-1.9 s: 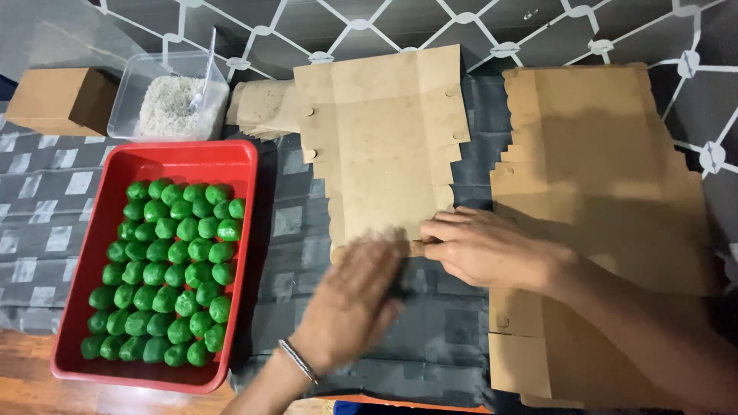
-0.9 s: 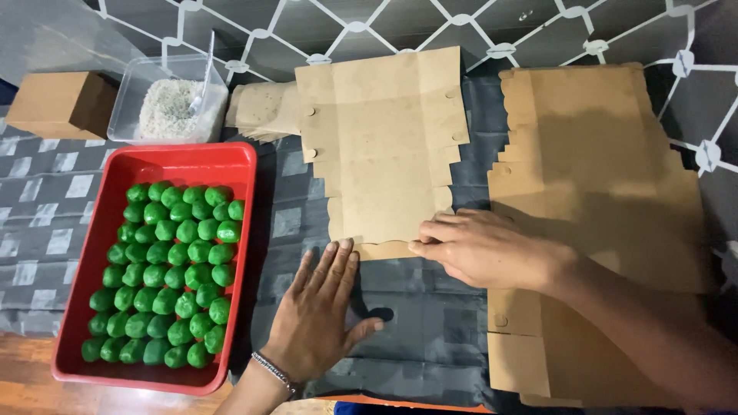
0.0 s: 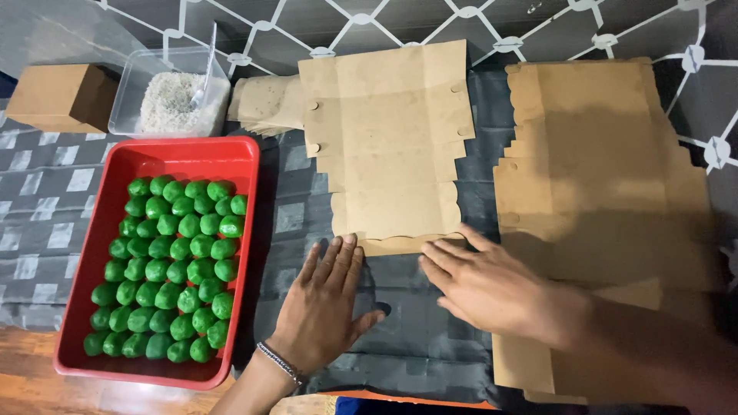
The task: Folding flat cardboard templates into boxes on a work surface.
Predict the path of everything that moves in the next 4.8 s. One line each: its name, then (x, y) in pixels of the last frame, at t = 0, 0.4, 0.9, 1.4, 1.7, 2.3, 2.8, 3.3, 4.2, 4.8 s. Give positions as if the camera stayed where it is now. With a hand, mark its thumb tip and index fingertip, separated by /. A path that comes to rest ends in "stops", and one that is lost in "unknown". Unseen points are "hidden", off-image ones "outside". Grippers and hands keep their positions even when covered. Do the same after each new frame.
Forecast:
light tan cardboard box template: (389, 144) (390, 144) (391, 144) (390, 145) (391, 145) (402, 139) stops
left hand: (385, 314)/(360, 248) (383, 312)/(362, 248) (382, 310)/(364, 247) (384, 316)/(362, 249) (382, 314)/(360, 249) (438, 333)/(427, 256) (422, 314)/(403, 234) (402, 306)/(364, 236) (401, 306)/(371, 237) (394, 304)/(370, 241)
right hand: (438, 305)/(420, 261) (420, 338)/(396, 268) (375, 357)/(333, 294) (390, 346)/(369, 263) (423, 333)/(415, 256) (433, 320)/(438, 244) (436, 314)/(439, 245) (439, 314)/(439, 245) (396, 324)/(381, 256) (408, 314)/(414, 234)

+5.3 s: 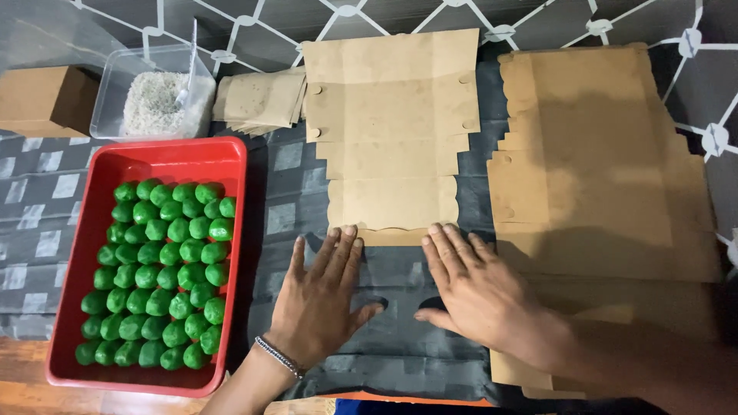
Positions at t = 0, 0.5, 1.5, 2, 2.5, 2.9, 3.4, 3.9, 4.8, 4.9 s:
left hand: (382, 308)/(360, 242) (434, 322)/(414, 242) (386, 314)/(357, 241) (386, 316)/(355, 239) (386, 312)/(357, 240) (432, 324)/(409, 235) (381, 314)/(350, 245) (417, 318)/(396, 238) (391, 314)/(352, 231) (392, 313)/(352, 231)
right hand: (415, 320)/(425, 238) (421, 319)/(424, 240) (417, 304)/(409, 235) (420, 323)/(415, 248) (405, 326)/(407, 246) (411, 324)/(428, 241) (417, 316)/(429, 240) (417, 315)/(428, 238) (400, 320)/(423, 235) (400, 316)/(422, 234)

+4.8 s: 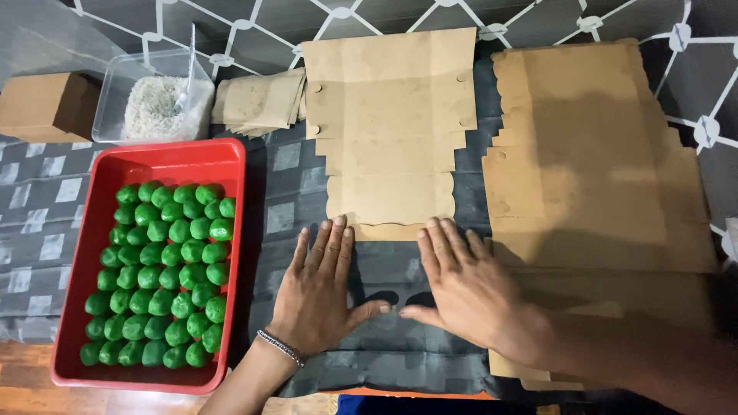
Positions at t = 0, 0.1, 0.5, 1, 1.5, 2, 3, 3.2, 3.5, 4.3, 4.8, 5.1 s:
light tan cardboard box template: (390, 133) (390, 133) (392, 132) (390, 133) (392, 132) (392, 148) (467, 204) (468, 194) (464, 186) (451, 185) stops
left hand: (391, 308)/(350, 227) (392, 307)/(351, 227) (389, 307)/(350, 228) (427, 329)/(414, 244) (376, 300)/(340, 234) (355, 246)/(363, 243) (309, 236)/(334, 227) (300, 245)/(323, 217) (323, 273)/(334, 244) (319, 269)/(328, 262) (322, 258)/(321, 246) (317, 257)/(322, 244)
right hand: (400, 315)/(421, 230) (399, 311)/(420, 229) (398, 325)/(415, 235) (410, 312)/(428, 232) (415, 275)/(424, 222) (403, 249)/(411, 255) (424, 281)/(409, 264) (418, 266)/(392, 249) (393, 260)/(402, 263) (358, 266)/(349, 263) (357, 269)/(353, 269) (362, 268)/(341, 265)

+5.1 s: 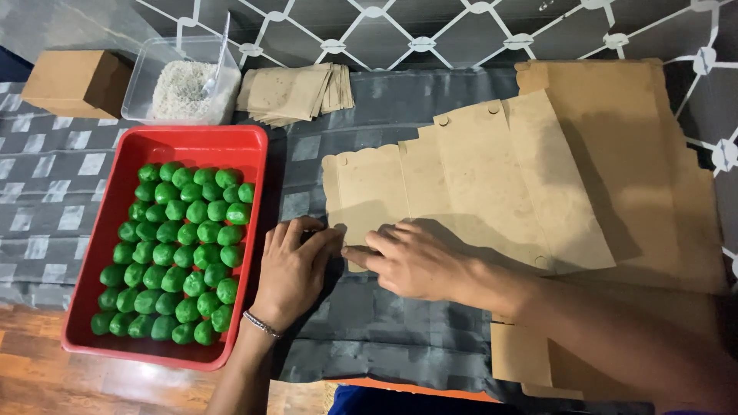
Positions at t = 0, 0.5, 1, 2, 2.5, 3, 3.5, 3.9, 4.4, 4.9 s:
right hand: (375, 263)/(355, 258) (381, 261)/(366, 262) (380, 260)/(365, 262) (380, 262)/(353, 249) (380, 265)/(347, 252) (379, 262)/(339, 253) (377, 266)/(343, 255) (379, 267)/(339, 256) (382, 265)/(367, 260) (379, 267)/(353, 258)

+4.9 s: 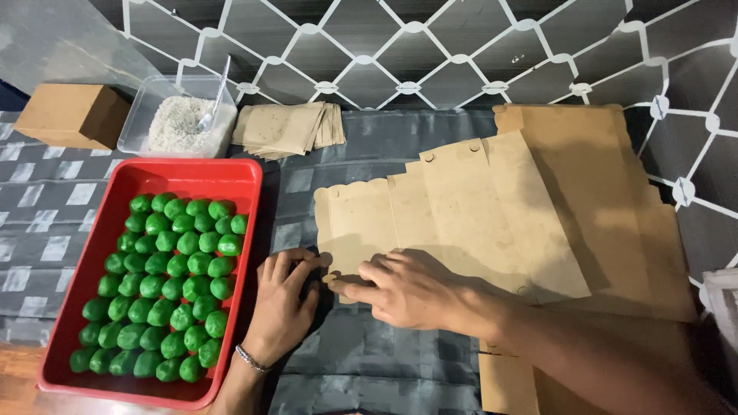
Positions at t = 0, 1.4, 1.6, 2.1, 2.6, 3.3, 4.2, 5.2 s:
left hand: (314, 288)/(326, 260) (322, 287)/(330, 291) (333, 290)/(330, 275) (331, 290)/(346, 272) (324, 300)/(356, 274) (326, 301)/(355, 276) (387, 331)/(388, 286) (332, 312)/(358, 283)
right hand: (368, 299)/(343, 290) (382, 312)/(363, 289) (403, 310)/(384, 272) (394, 272)/(403, 271) (392, 266)/(367, 267) (406, 279)/(379, 283) (415, 267)/(408, 276) (417, 272)/(412, 278)

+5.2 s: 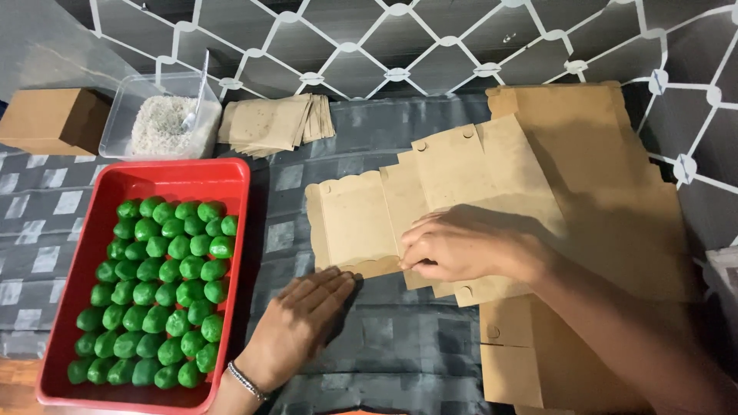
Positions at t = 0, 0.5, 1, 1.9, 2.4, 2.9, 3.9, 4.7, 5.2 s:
left hand: (328, 311)/(354, 281) (354, 313)/(360, 276) (369, 324)/(361, 276) (377, 333)/(361, 267) (374, 327)/(364, 263) (351, 310)/(348, 264) (351, 302)/(347, 266) (370, 325)/(370, 270) (355, 322)/(353, 266)
right hand: (413, 266)/(409, 272) (405, 280)/(396, 280) (411, 277)/(391, 283) (417, 264)/(392, 277) (417, 263)/(392, 274) (411, 286)/(386, 278) (415, 282)/(384, 272) (422, 276)/(390, 276) (421, 276)/(390, 275)

